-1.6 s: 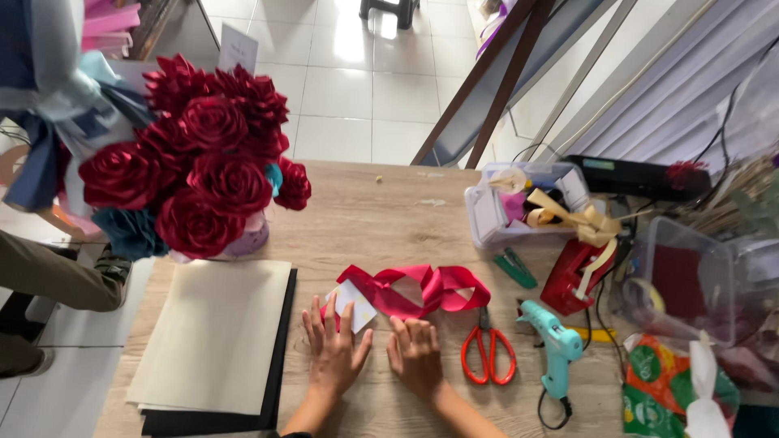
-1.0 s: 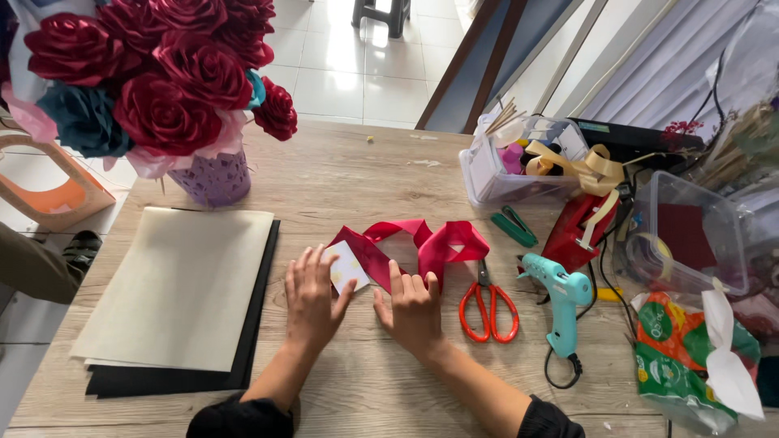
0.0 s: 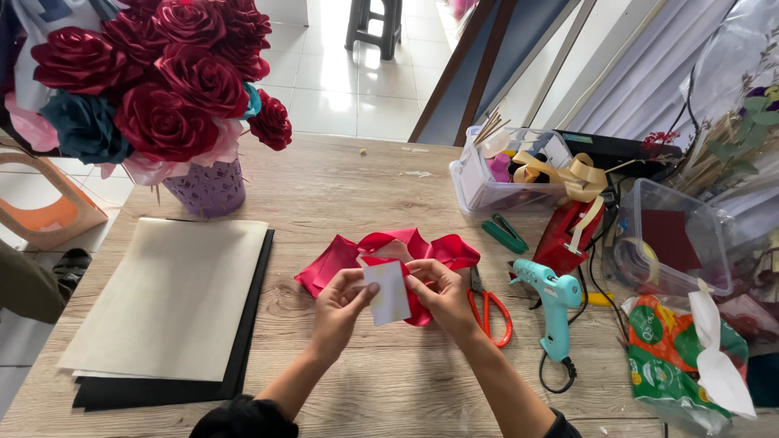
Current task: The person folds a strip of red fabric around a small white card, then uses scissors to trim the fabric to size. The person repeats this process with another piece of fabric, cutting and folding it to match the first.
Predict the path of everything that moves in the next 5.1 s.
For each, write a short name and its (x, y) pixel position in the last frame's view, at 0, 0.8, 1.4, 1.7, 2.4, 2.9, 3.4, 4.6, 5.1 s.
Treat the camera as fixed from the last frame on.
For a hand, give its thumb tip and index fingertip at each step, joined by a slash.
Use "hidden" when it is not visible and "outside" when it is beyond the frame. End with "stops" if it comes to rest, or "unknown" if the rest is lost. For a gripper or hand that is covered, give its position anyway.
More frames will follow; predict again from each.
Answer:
small white card: (387, 292) (385, 286) (395, 274) (393, 275) (402, 284) (454, 251) (447, 260) (408, 281) (402, 281)
long red satin ribbon: (417, 258) (413, 268) (413, 270) (412, 274) (410, 264) (407, 289) (407, 328) (405, 378) (401, 378)
left hand: (378, 285)/(371, 269) (377, 282)/(353, 259) (382, 296)/(382, 273) (382, 294)/(393, 278) (387, 304)/(399, 288) (374, 323)/(391, 302) (373, 318)/(369, 265) (396, 304)/(392, 275) (385, 303)/(378, 276)
right hand: (404, 280)/(405, 267) (403, 298)/(402, 294) (407, 286)/(408, 285) (408, 287)/(410, 285) (402, 300)/(398, 280) (454, 262)/(456, 262) (446, 268)/(450, 268) (417, 292)/(410, 282) (416, 292)/(410, 286)

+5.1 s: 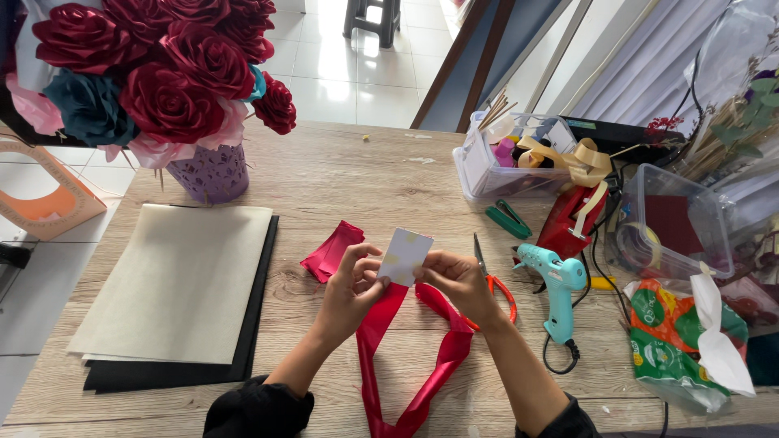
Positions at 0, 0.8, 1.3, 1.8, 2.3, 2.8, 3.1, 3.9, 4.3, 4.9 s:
small white card: (405, 257) (405, 257) (406, 258) (405, 258) (388, 271) (402, 260) (398, 253) (401, 255) (404, 250) (452, 231)
long red satin ribbon: (404, 353) (408, 354) (407, 355) (407, 355) (387, 338) (389, 333) (389, 327) (392, 329) (395, 323) (406, 289)
left hand: (386, 281)/(380, 254) (395, 284)/(394, 263) (393, 280)/(394, 260) (386, 278)/(391, 273) (369, 260)/(382, 266) (386, 284)/(388, 278) (387, 279)/(387, 269) (390, 282)/(389, 267) (391, 287)/(392, 272) (379, 335)/(413, 309)
right hand: (418, 269)/(412, 263) (420, 267)/(420, 257) (420, 267)/(419, 253) (417, 268)/(417, 258) (412, 286)/(397, 278) (416, 275)/(408, 272) (427, 258)/(426, 237) (407, 280)/(405, 272) (415, 274)/(413, 270) (466, 237)/(466, 235)

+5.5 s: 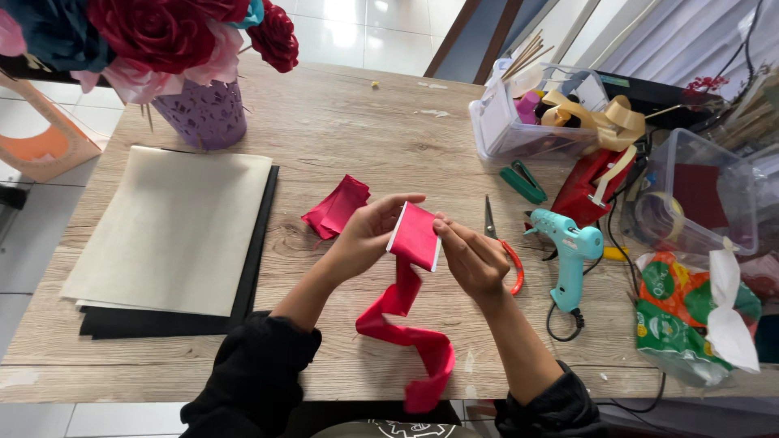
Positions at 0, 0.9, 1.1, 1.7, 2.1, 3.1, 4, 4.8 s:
small white card: (415, 236) (417, 213) (419, 212) (416, 210) (424, 214) (423, 210) (427, 210) (417, 205)
long red satin ribbon: (407, 280) (395, 249) (397, 249) (396, 243) (403, 242) (397, 250) (412, 244) (406, 233)
left hand: (413, 235)/(422, 194) (403, 234)/(408, 242) (403, 232)/(410, 242) (399, 229)/(408, 238) (403, 233)/(411, 242) (406, 233)/(410, 236) (411, 238)/(421, 239) (405, 230)/(412, 231)
right hand: (441, 225)/(431, 227) (452, 215)/(439, 202) (451, 214)/(439, 203) (459, 208)/(463, 182) (447, 224)/(450, 189) (426, 227)/(430, 225) (448, 211)/(442, 203) (446, 214)/(447, 194)

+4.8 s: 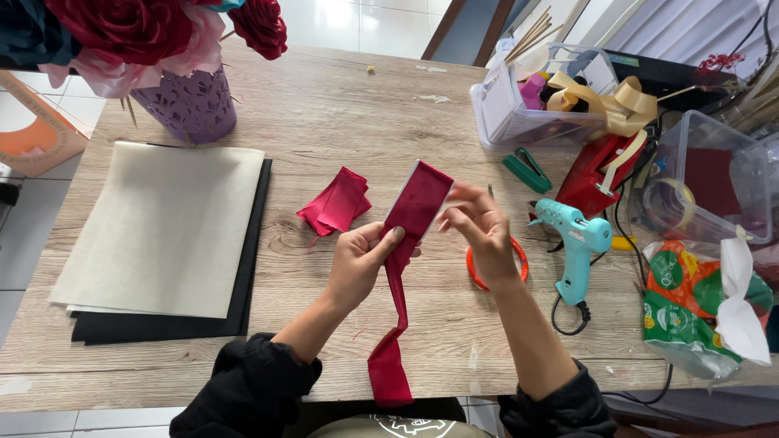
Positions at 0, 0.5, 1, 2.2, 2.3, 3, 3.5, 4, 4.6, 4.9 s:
small white card: (419, 201) (425, 205) (421, 224) (433, 205) (434, 204) (429, 205) (423, 203) (416, 198) (418, 221) (423, 212)
long red satin ribbon: (408, 231) (409, 230) (412, 236) (421, 220) (421, 219) (419, 220) (415, 216) (408, 212) (411, 231) (414, 234)
left hand: (407, 228)/(415, 228) (410, 235)/(415, 232) (404, 250)/(416, 238) (393, 234)/(400, 243) (395, 232)/(400, 241) (408, 229)/(400, 231) (399, 229)/(391, 242) (395, 227)/(386, 242) (408, 232)/(403, 231) (413, 244)/(413, 224)
right hand: (451, 210)/(451, 188) (430, 227)/(437, 224) (445, 218)/(436, 219) (453, 208)/(450, 204) (452, 206)/(450, 203) (445, 211)/(443, 208) (457, 204)/(464, 193) (423, 229)/(419, 222) (436, 218)/(430, 223) (447, 212)/(441, 207)

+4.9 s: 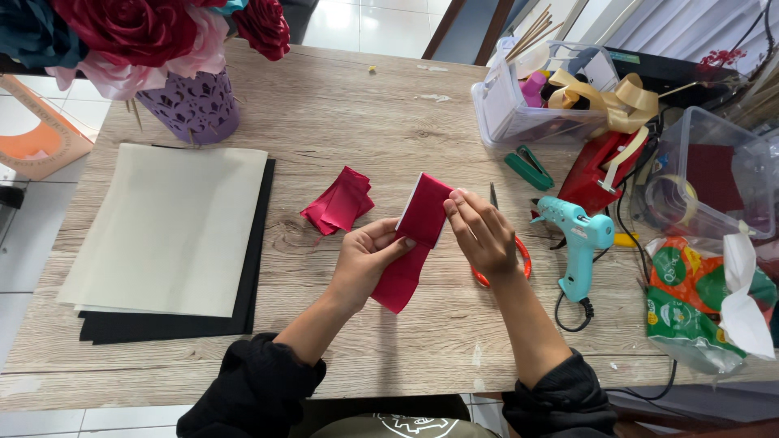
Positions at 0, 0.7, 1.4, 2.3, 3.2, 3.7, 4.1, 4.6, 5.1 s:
small white card: (425, 209) (422, 203) (435, 202) (419, 215) (413, 201) (418, 207) (420, 217) (414, 257) (413, 241)
long red satin ribbon: (416, 231) (413, 226) (417, 224) (414, 227) (410, 211) (413, 218) (430, 231) (428, 262) (420, 241)
left hand: (415, 241)/(415, 221) (412, 233)/(410, 218) (421, 241)/(421, 231) (411, 237)/(418, 220) (404, 224)/(409, 204) (407, 229)/(406, 212) (423, 238)/(387, 194) (415, 269)/(432, 252) (409, 251)/(423, 230)
right hand: (449, 209)/(443, 204) (461, 203)/(475, 177) (443, 215)/(453, 219) (438, 210)/(435, 213) (419, 224)/(421, 209) (427, 225)/(427, 215) (438, 227)/(431, 216) (438, 248)/(424, 241) (441, 245)/(435, 229)

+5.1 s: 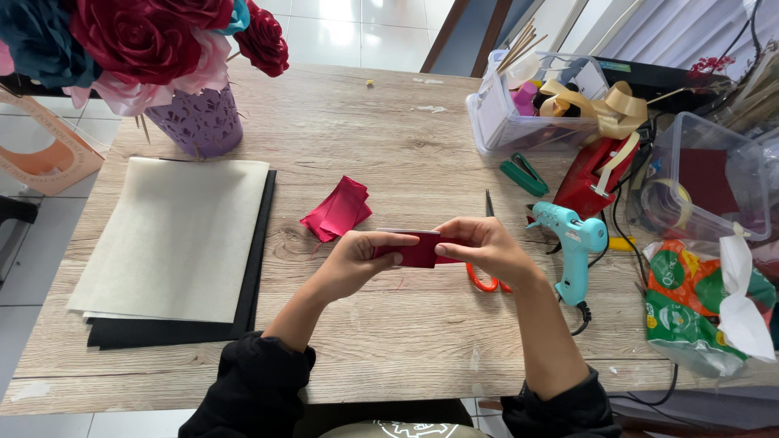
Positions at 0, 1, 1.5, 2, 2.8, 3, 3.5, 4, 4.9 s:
small white card: (407, 248) (402, 245) (394, 238) (378, 237) (375, 239) (374, 239) (377, 239) (377, 232) (382, 226)
long red satin ribbon: (414, 248) (412, 245) (408, 238) (392, 236) (390, 237) (389, 237) (389, 237) (384, 231) (390, 224)
orange-handled scissors: (494, 252) (494, 252) (494, 252) (490, 248) (494, 294) (479, 322) (445, 301) (435, 277) (440, 277)
left hand: (403, 258)/(417, 237) (400, 255)/(408, 221) (394, 248)/(409, 227) (371, 248)/(386, 226) (369, 246)/(380, 224) (372, 245)/(384, 227) (377, 248)/(386, 225) (378, 243)/(384, 218) (384, 238)/(386, 212)
right hand: (434, 252)/(428, 237) (433, 257)/(427, 225) (440, 246)/(439, 225) (471, 260)/(486, 239) (483, 293)/(473, 275) (476, 290)/(449, 316) (433, 265)/(416, 294) (431, 245)/(410, 273) (431, 272)/(412, 274)

